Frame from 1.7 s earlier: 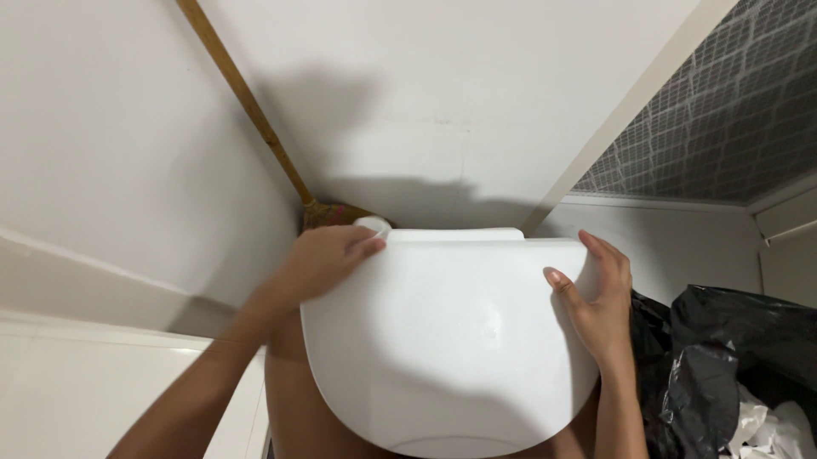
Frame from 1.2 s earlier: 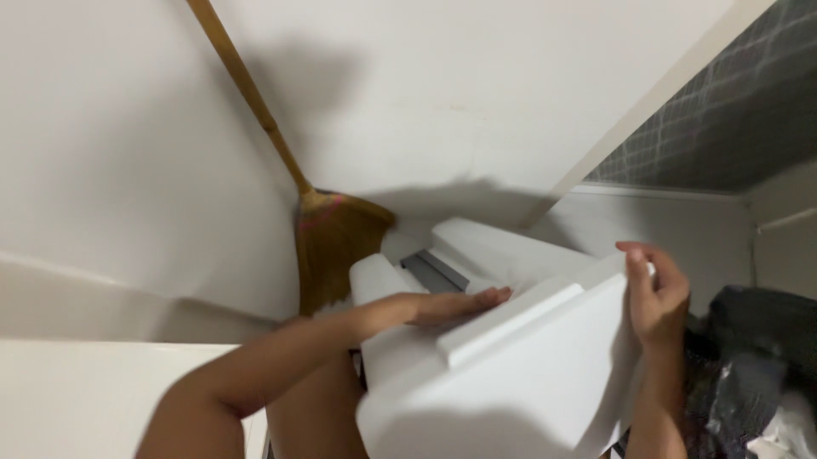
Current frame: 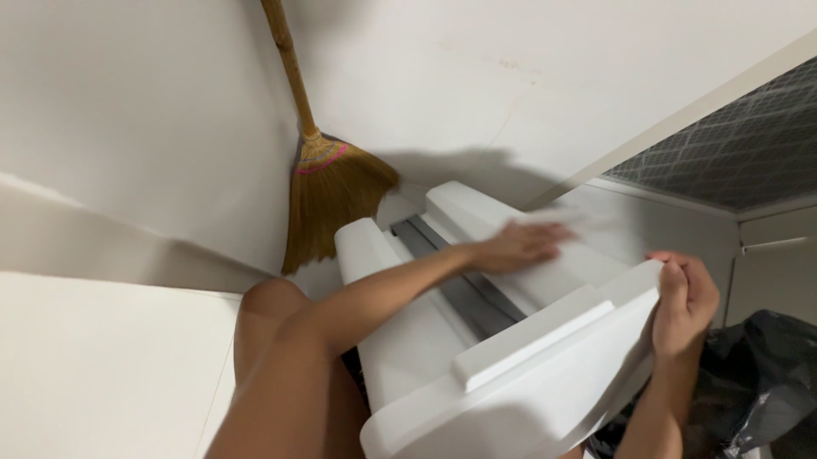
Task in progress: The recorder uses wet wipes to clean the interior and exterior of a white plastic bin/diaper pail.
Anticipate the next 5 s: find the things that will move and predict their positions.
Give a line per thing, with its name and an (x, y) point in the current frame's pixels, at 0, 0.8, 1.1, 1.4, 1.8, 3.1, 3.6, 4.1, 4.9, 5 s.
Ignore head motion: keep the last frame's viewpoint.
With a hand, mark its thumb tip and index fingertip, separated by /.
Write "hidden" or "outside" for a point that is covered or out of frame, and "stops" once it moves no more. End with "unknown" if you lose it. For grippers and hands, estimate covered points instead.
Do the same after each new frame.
white plastic pedal bin: (492, 331) (498, 326) (498, 330) (501, 346) (496, 373) (478, 374) (488, 267) (496, 233) (540, 203) (540, 203)
white wet wipe: (568, 227) (351, 251) (420, 263) (588, 315) (654, 309) (321, 362) (364, 145) (415, 158) (344, 181) (366, 109)
left hand: (556, 255)/(576, 238) (358, 264)/(366, 251) (406, 280)/(404, 288) (565, 385)/(592, 341) (605, 355)/(640, 313) (347, 373)/(328, 340) (376, 122)/(376, 139) (459, 230)/(437, 183) (329, 184)/(334, 161) (362, 172)/(372, 127)
right hand: (673, 265)/(654, 262) (667, 251)/(644, 256) (674, 254)/(653, 258) (678, 256)/(657, 253) (684, 273)/(645, 261) (666, 313)/(645, 291) (659, 259)/(633, 246) (646, 233)/(615, 221) (530, 335)/(562, 309) (503, 342)/(534, 308)

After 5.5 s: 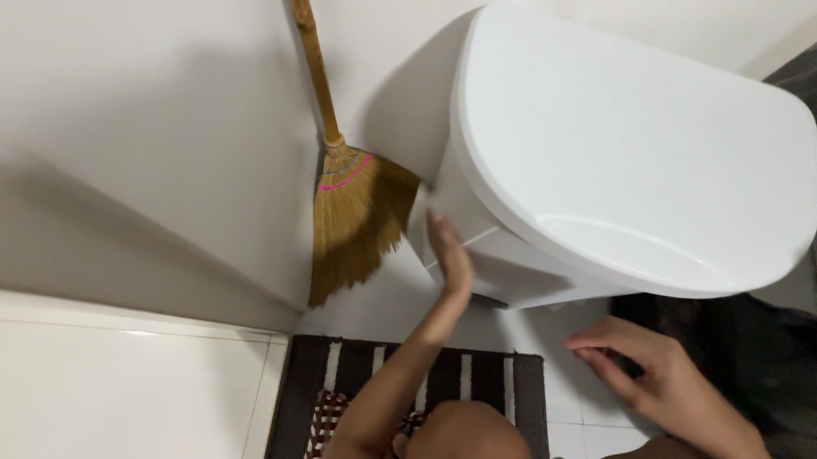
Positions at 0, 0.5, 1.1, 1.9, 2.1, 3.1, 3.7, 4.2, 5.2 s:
white plastic pedal bin: (613, 166) (613, 166) (613, 166) (613, 166) (613, 166) (613, 166) (613, 166) (613, 166) (624, 228)
white wet wipe: (426, 210) (442, 256) (475, 272) (616, 297) (590, 295) (524, 283) (435, 192) (484, 258) (401, 295)
left hand: (439, 221)/(427, 205) (480, 285)/(449, 262) (489, 296)/(491, 276) (590, 293)/(568, 297) (555, 307)/(575, 297) (507, 285)/(521, 267) (447, 207)/(443, 198) (475, 246)/(480, 238) (404, 295)/(412, 288)
right hand: (584, 364)/(570, 344) (628, 334)/(620, 314) (649, 343)/(635, 318) (752, 318)/outside (757, 315)/outside (701, 306)/(718, 252) (695, 270)/(699, 232) outside/(783, 216) (623, 239)/(645, 202)

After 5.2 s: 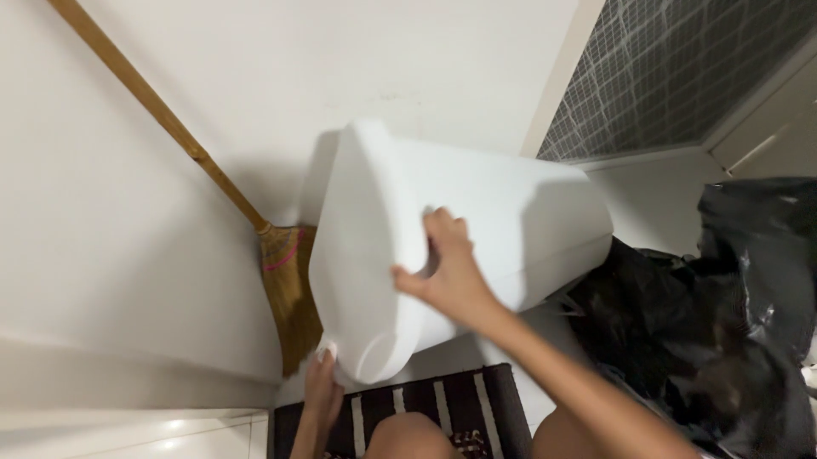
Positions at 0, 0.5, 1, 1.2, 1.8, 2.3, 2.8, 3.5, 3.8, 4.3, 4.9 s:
white plastic pedal bin: (460, 242) (420, 257) (412, 292) (412, 292) (396, 288) (415, 286) (384, 286) (442, 237) (429, 228) stops
white wet wipe: (328, 348) (272, 318) (449, 234) (540, 278) (520, 207) (418, 223) (330, 223) (421, 240) (420, 219) (422, 165) (445, 186)
left hand: (329, 347)/(339, 338) (280, 337)/(290, 318) (464, 280)/(462, 233) (516, 322)/(546, 294) (537, 247)/(531, 203) (432, 238)/(417, 214) (330, 221)/(327, 221) (459, 299)/(439, 272) (440, 271)/(426, 246) (416, 173)/(411, 194) (425, 178)/(432, 176)
right hand: (395, 270)/(414, 236) (301, 351)/(323, 332) (480, 297)/(475, 287) (553, 271)/(554, 260) (550, 277)/(546, 255) (559, 260)/(523, 285) (545, 213)/(514, 232) (514, 235)/(492, 202) (512, 261)/(493, 207) (508, 257)/(490, 215) (524, 245)/(519, 218)

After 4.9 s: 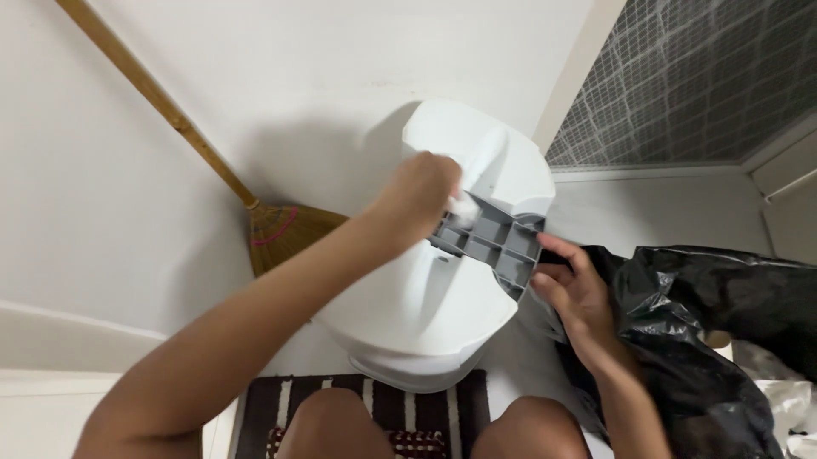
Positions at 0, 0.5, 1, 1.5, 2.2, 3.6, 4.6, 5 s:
white wet wipe: (461, 207) (459, 212) (542, 131) (534, 144) (468, 94) (519, 164) (417, 193) (466, 222)
left hand: (441, 195)/(448, 195) (429, 202)/(439, 206) (509, 135)/(516, 129) (508, 160)/(513, 151) (452, 92)/(463, 91) (501, 166)/(501, 163) (440, 238)/(448, 226) (467, 205)/(468, 219)
right hand: (539, 280)/(538, 247) (535, 278)/(555, 234) (527, 258)/(565, 205) (528, 255)/(558, 210) (537, 250)/(565, 210) (538, 251)/(563, 213) (529, 243)/(557, 205) (531, 243)/(555, 206)

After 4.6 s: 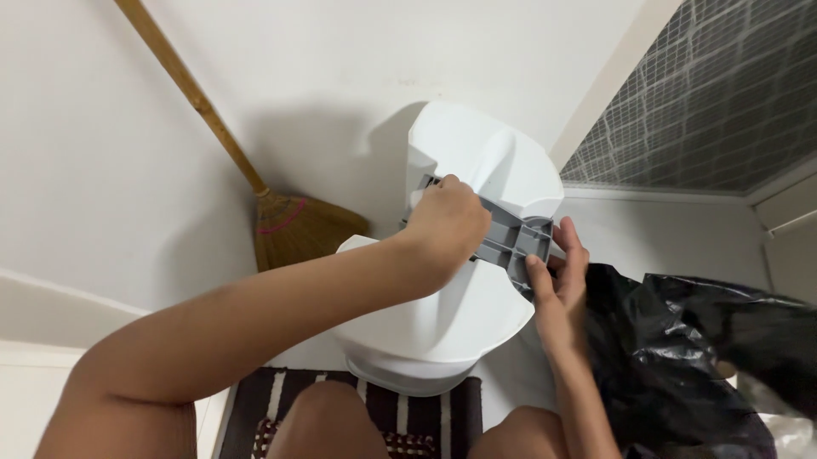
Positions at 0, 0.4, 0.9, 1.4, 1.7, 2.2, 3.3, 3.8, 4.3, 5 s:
white plastic pedal bin: (449, 255) (439, 254) (443, 246) (451, 247) (446, 242) (450, 251) (438, 259) (428, 255) (422, 254) (379, 282)
white wet wipe: (419, 198) (468, 232) (504, 364) (372, 305) (397, 196) (488, 218) (503, 255) (547, 298) (376, 343) (390, 247)
left hand: (440, 247)/(449, 235) (471, 214)/(471, 229) (466, 364)/(483, 373) (347, 316)/(371, 309) (378, 193)/(385, 188) (468, 216)/(470, 219) (526, 250)/(525, 252) (523, 296)/(529, 295) (346, 356)/(368, 344) (356, 258)/(361, 240)
right hand: (533, 259)/(564, 221) (534, 258)/(563, 222) (534, 261)/(559, 221) (532, 257)/(555, 220) (536, 256)/(558, 220) (544, 256)/(565, 218) (565, 260)/(547, 224) (545, 263)/(544, 225) (569, 268)/(537, 226) (454, 250)/(442, 196)

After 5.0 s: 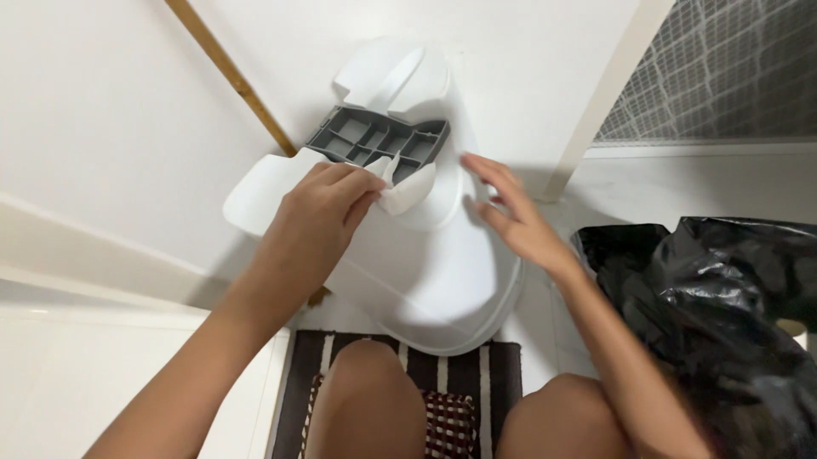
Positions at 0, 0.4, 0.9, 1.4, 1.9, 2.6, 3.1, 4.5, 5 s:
white plastic pedal bin: (396, 217) (390, 224) (396, 230) (398, 228) (468, 238) (388, 169) (377, 158) (402, 148) (402, 148)
white wet wipe: (403, 187) (384, 195) (379, 195) (304, 207) (333, 330) (404, 319) (441, 318) (394, 173) (453, 164)
left hand: (375, 196)/(379, 183) (357, 208)/(359, 200) (354, 196)/(361, 179) (288, 200)/(301, 189) (329, 321)/(335, 315) (405, 299)/(409, 302) (427, 317)/(436, 311) (386, 203)/(381, 174) (440, 154)/(461, 152)
right hand: (480, 207)/(465, 157) (523, 295)/(516, 301) (499, 297)/(496, 294) (556, 302)/(567, 291) (648, 234)/(680, 202) (418, 195)/(402, 150) (355, 215)/(334, 184) (452, 205)/(448, 172) (510, 160)/(504, 147)

